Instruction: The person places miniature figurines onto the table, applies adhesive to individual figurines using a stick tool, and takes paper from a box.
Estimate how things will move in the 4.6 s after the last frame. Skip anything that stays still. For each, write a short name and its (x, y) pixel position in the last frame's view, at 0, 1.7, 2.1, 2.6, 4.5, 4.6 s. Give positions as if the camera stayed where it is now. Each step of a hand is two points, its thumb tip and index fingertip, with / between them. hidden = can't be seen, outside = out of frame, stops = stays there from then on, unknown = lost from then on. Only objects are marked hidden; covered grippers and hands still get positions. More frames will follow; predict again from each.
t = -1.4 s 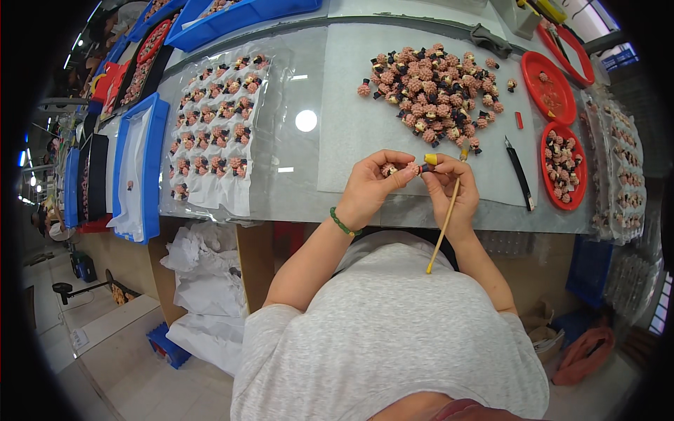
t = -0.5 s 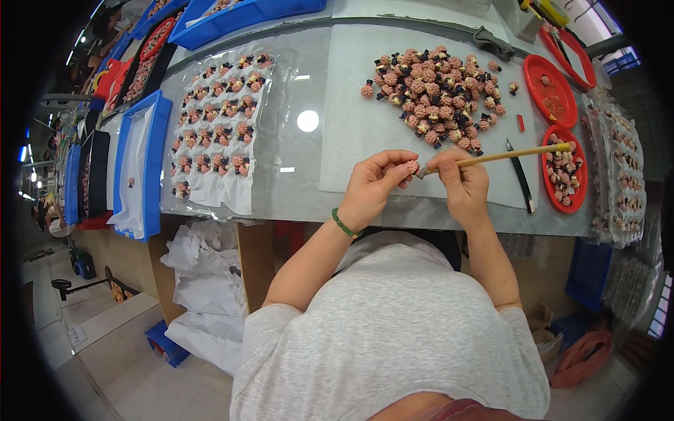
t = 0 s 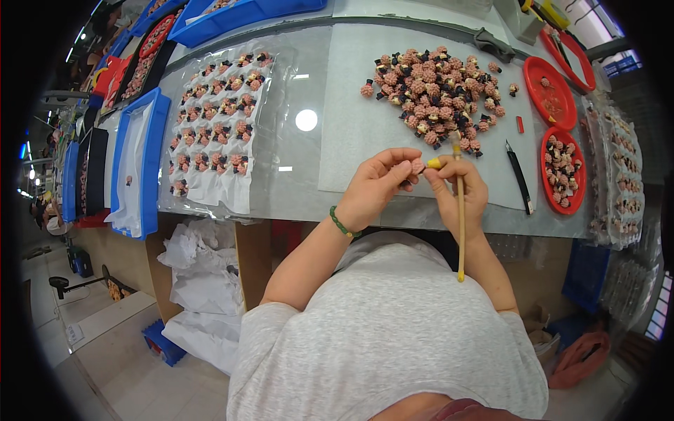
pink and black miniature figurine: (418, 166) hidden (200, 190) stops
pink and black miniature figurine: (368, 89) (368, 89) (368, 89) (371, 100) (370, 118) (373, 114)
left hand: (408, 166)/(417, 151) (210, 186)/(192, 180) (260, 134)/(246, 121) (368, 102)/(370, 88) (383, 119)/(386, 105) (383, 113)/(384, 97)

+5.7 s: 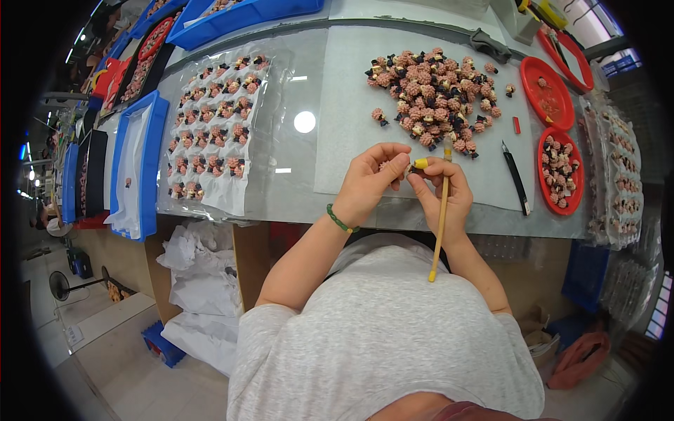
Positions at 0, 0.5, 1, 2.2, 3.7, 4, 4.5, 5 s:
wooden stick tool with yellow end: (442, 213) (447, 213) (450, 211) (477, 152) (446, 208) (441, 210) stops
pink and black miniature figurine: (386, 167) (389, 168) (387, 160) (384, 168) hidden hidden (212, 189) (212, 189)
pink and black miniature figurine: (411, 167) (412, 168) (415, 171) (406, 170) (208, 188) (212, 190) (218, 194) (218, 194)
pink and black miniature figurine: (379, 116) (379, 116) (379, 116) (379, 116) (379, 116) (379, 116) (379, 116) (395, 144)
left hand: (404, 163)/(407, 149) (408, 173)/(410, 151) (392, 158)/(398, 143) (402, 168)/(408, 160) (222, 181)/(204, 167) (224, 190)/(209, 179) (309, 135)/(296, 119) (389, 138)/(388, 133)
right hand: (414, 179)/(427, 169) (418, 181)/(434, 168) (423, 178)/(437, 167) (429, 156)/(420, 164) (413, 172)/(412, 176) (408, 175)/(409, 180) (404, 182)/(407, 185) (405, 180)/(412, 171)

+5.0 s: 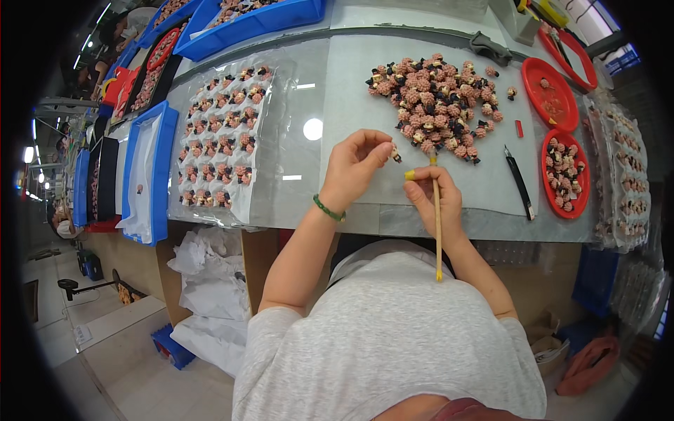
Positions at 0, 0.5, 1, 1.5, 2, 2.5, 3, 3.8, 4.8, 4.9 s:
wooden stick tool with yellow end: (438, 217) (442, 220) (453, 212) (482, 143) (481, 152) (433, 150) (421, 208) (426, 213) (431, 215) (441, 213)
pink and black miniature figurine: (394, 153) (402, 175) (400, 174) (405, 183) (404, 181) (378, 183) (379, 180) (380, 177) hidden hidden
pink and black miniature figurine: hidden hidden hidden hidden hidden hidden (404, 171) (404, 178) (394, 188) (383, 192)
left hand: (389, 147)/(388, 142) (393, 180)/(394, 167) (389, 169)/(399, 158) (395, 179)/(404, 167) (394, 180)/(403, 165) (376, 165)/(390, 161) (391, 161)/(400, 162) (394, 178)/(400, 162) (394, 201)/(395, 173) (382, 202)/(380, 175)
right hand: (406, 187)/(413, 178) (413, 185)/(424, 177) (442, 168)/(439, 153) (429, 157)/(421, 160) (427, 159)/(420, 161) (426, 134)/(439, 121) (403, 178)/(420, 177) (409, 191)/(429, 186) (403, 193)/(416, 186) (401, 191)/(413, 185)

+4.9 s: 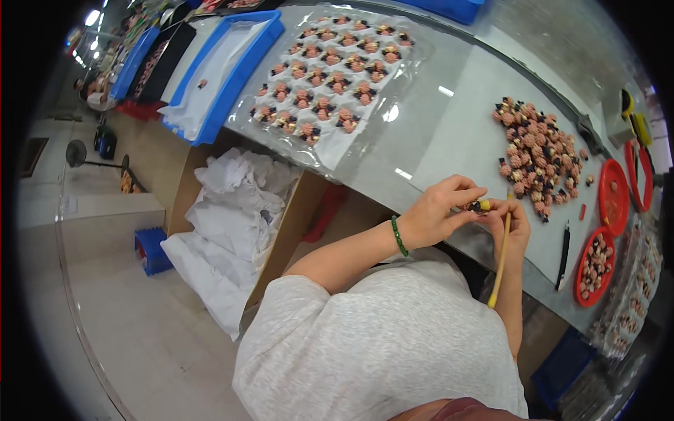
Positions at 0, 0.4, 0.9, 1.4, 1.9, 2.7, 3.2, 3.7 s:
wooden stick tool with yellow end: (503, 248) (496, 244) (480, 173) (471, 151) (580, 245) stops
pink and black miniature figurine: (475, 206) (338, 142) hidden hidden hidden (332, 153) stops
left hand: (472, 214)/(484, 191) (344, 150)/(335, 126) (358, 158)/(347, 124) (352, 159)/(349, 127) (380, 165)/(391, 139) (488, 185)/(503, 181) (228, 175)/(222, 170) (238, 178)/(228, 160)
right hand: (487, 213)/(497, 213) (488, 204)/(493, 206) (481, 146)/(482, 139) (481, 130)/(478, 120) (595, 220)/(601, 213) (517, 221)/(522, 202) (464, 215)/(458, 198) (447, 220)/(441, 204)

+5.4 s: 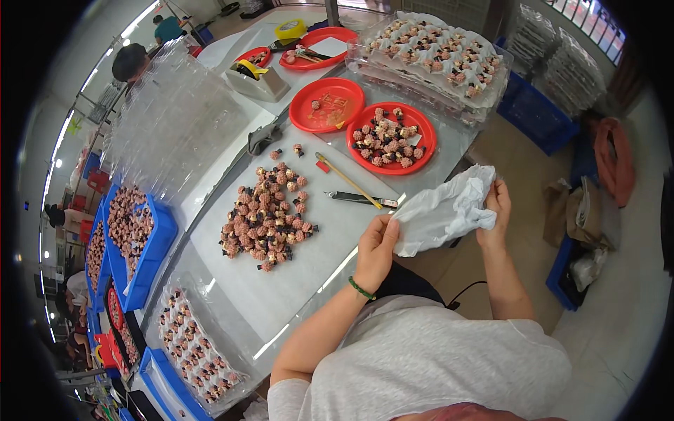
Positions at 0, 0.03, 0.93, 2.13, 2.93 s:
crumpled white paper sheet: (444, 213) (445, 211) (435, 217) (341, 233) (353, 267)
left hand: (402, 225)/(399, 215) (403, 224)/(397, 208) (392, 215)/(392, 212) (250, 214)/(263, 199) (281, 268)/(294, 257)
right hand: (489, 183)/(481, 177) (492, 181)/(484, 174) (489, 180)/(484, 169) (428, 236)/(423, 208) (368, 242)/(361, 205)

